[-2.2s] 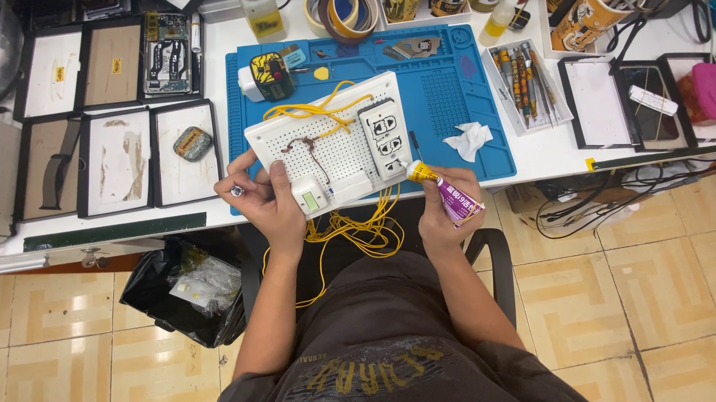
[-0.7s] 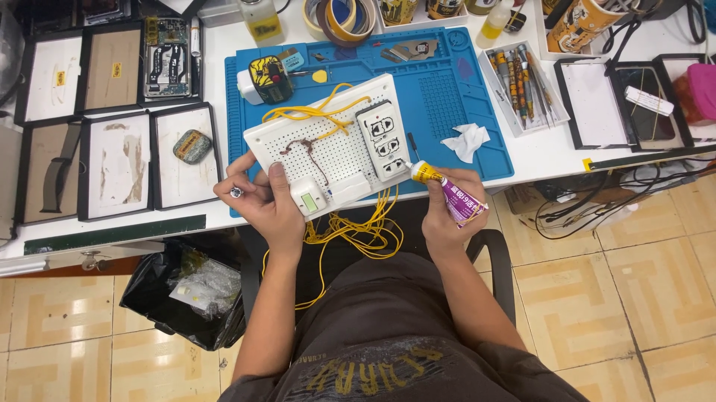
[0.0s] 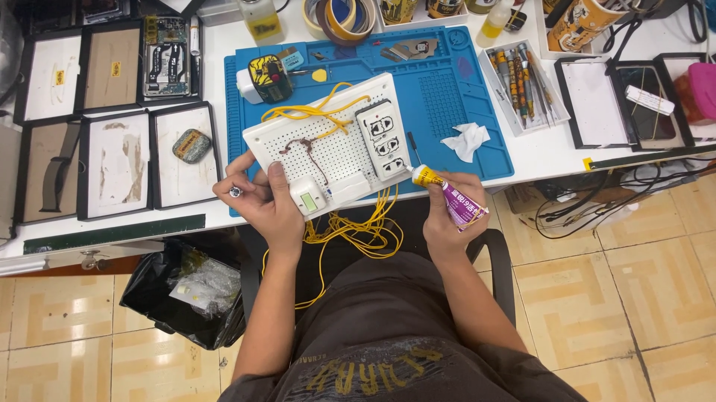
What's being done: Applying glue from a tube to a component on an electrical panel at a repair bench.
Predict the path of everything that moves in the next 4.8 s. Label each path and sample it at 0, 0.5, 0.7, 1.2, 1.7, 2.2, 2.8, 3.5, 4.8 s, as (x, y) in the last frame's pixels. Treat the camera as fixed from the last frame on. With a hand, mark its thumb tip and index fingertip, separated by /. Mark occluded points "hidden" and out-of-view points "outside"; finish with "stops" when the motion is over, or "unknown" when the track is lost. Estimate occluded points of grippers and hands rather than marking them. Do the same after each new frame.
purple and yellow glue tube: (450, 194) (450, 196) (449, 197) (443, 201) (438, 202) (434, 204) (432, 200) (444, 195) (443, 193)
right hand: (432, 182)/(445, 184) (435, 184)/(445, 187) (433, 184)/(444, 188) (427, 186)/(438, 189) (422, 187)/(432, 190) (417, 188)/(425, 191) (413, 184)/(423, 188) (428, 183)/(441, 184) (424, 180)/(437, 183)

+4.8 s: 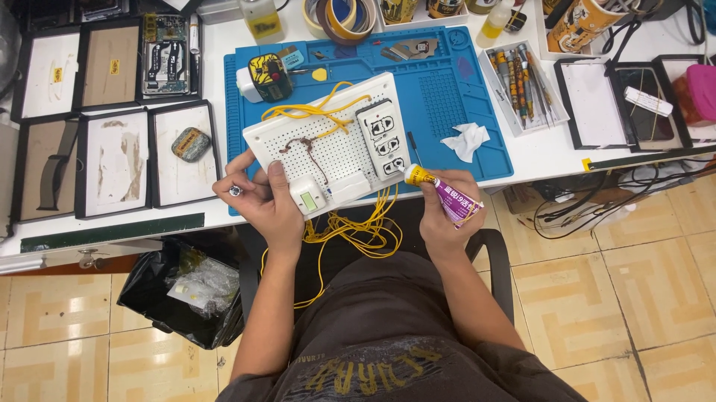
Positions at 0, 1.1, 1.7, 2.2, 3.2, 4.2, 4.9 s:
purple and yellow glue tube: (443, 192) (507, 145) (504, 123) (502, 129) (498, 143) (451, 139) (453, 140)
right hand: (424, 180)/(438, 182) (524, 141)/(491, 127) (528, 128)/(501, 119) (705, 283)/(677, 255) (492, 145)/(505, 138) (437, 135)/(452, 130) (439, 134)/(456, 131)

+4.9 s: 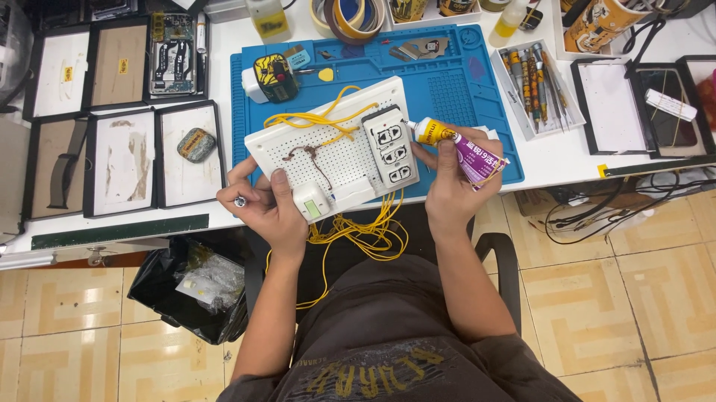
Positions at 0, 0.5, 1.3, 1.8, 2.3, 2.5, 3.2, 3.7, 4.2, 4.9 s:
purple and yellow glue tube: (460, 147) (462, 151) (461, 157) (461, 161) (462, 163) (461, 164) (452, 168) (498, 136) (438, 159) (437, 158)
right hand: (446, 140)/(463, 138) (447, 143)/(464, 139) (447, 150)/(464, 146) (447, 154)/(465, 150) (446, 155)/(466, 151) (447, 156)/(464, 154) (438, 155)/(456, 153) (486, 136)/(494, 134) (414, 147)/(430, 142) (414, 142)/(424, 141)

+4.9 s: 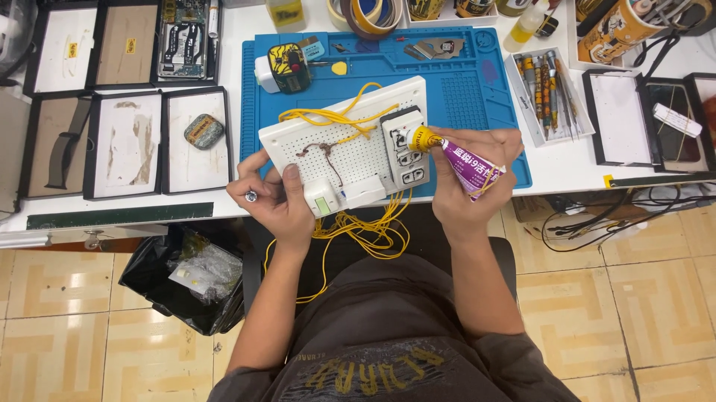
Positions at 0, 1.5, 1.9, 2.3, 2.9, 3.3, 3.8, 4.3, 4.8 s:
purple and yellow glue tube: (456, 159) (477, 151) (480, 151) (482, 148) (492, 200) (481, 185) (654, 189) (544, 186) (478, 229)
small glue tube cap: (251, 197) (250, 196) (249, 196) (248, 197) (245, 184) (243, 183) (243, 165) (229, 137) (394, 264)
left hand: (286, 170)/(264, 190) (285, 170)/(264, 190) (282, 171)/(261, 190) (282, 171)/(261, 190) (279, 165)/(259, 184) (278, 163)/(257, 182) (287, 147)/(266, 157) (246, 131)/(243, 140) (399, 264)/(404, 247)
right hand: (434, 142)/(445, 141) (455, 131)/(474, 130) (459, 129)/(475, 132) (465, 128)/(481, 129) (476, 184)/(489, 189) (468, 171)/(483, 173) (643, 193)/(652, 184) (545, 178)/(548, 166) (488, 229)/(470, 213)

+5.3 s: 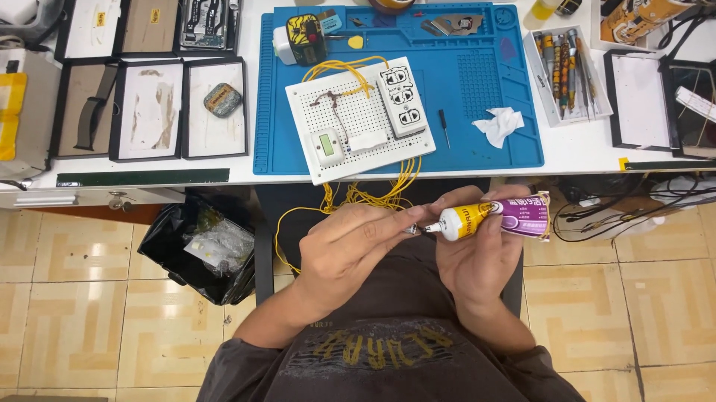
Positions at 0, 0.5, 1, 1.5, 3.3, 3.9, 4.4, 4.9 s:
purple and yellow glue tube: (494, 217) (495, 219) (492, 220) (487, 217) hidden hidden (480, 192) (482, 280)
small glue tube cap: (414, 229) (414, 228) (408, 224) (414, 207) hidden hidden (436, 217) (424, 250)
left hand: (406, 222)/(419, 203) (414, 223)/(424, 205) (405, 220)/(417, 205) (397, 208)/(411, 198) (407, 214)/(417, 204) (409, 211)/(421, 196) (410, 231)/(415, 215) (419, 245)/(417, 267)
right hand: (495, 225)/(488, 201) (490, 226)/(486, 205) (479, 222)/(485, 201) (447, 207)/(468, 194) unknown

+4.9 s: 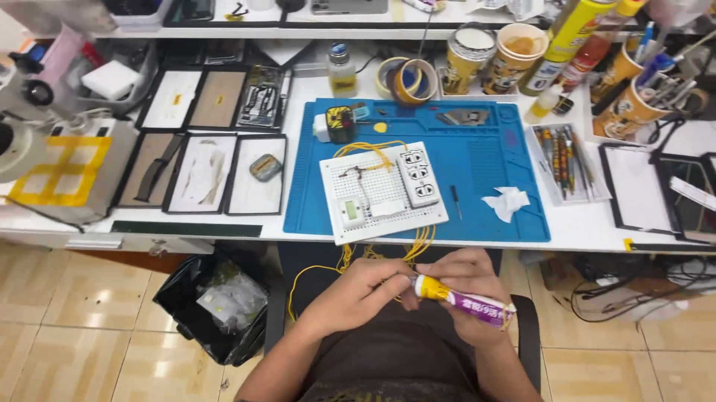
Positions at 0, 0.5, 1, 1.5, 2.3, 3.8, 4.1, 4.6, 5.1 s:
purple and yellow glue tube: (463, 301) (437, 242) (437, 239) (433, 238) (459, 232) (414, 266) (395, 246) (401, 236) (405, 232)
small glue tube cap: (409, 281) (375, 253) (373, 251) (377, 244) (412, 242) hidden hidden hidden hidden
left hand: (404, 277)/(406, 299) (379, 254)/(386, 267) (378, 250)/(379, 244) (382, 250)/(390, 241) (299, 223)/(303, 228) (246, 224)/(251, 220) (235, 227)/(246, 222) stops
right hand: (433, 301)/(436, 283) (411, 252)/(400, 237) (419, 243)/(422, 228) (413, 254)/(415, 220) (430, 250)/(440, 212) (369, 275)/(378, 248) (376, 265)/(377, 236) (391, 255)/(384, 248) (399, 248)/(396, 234)

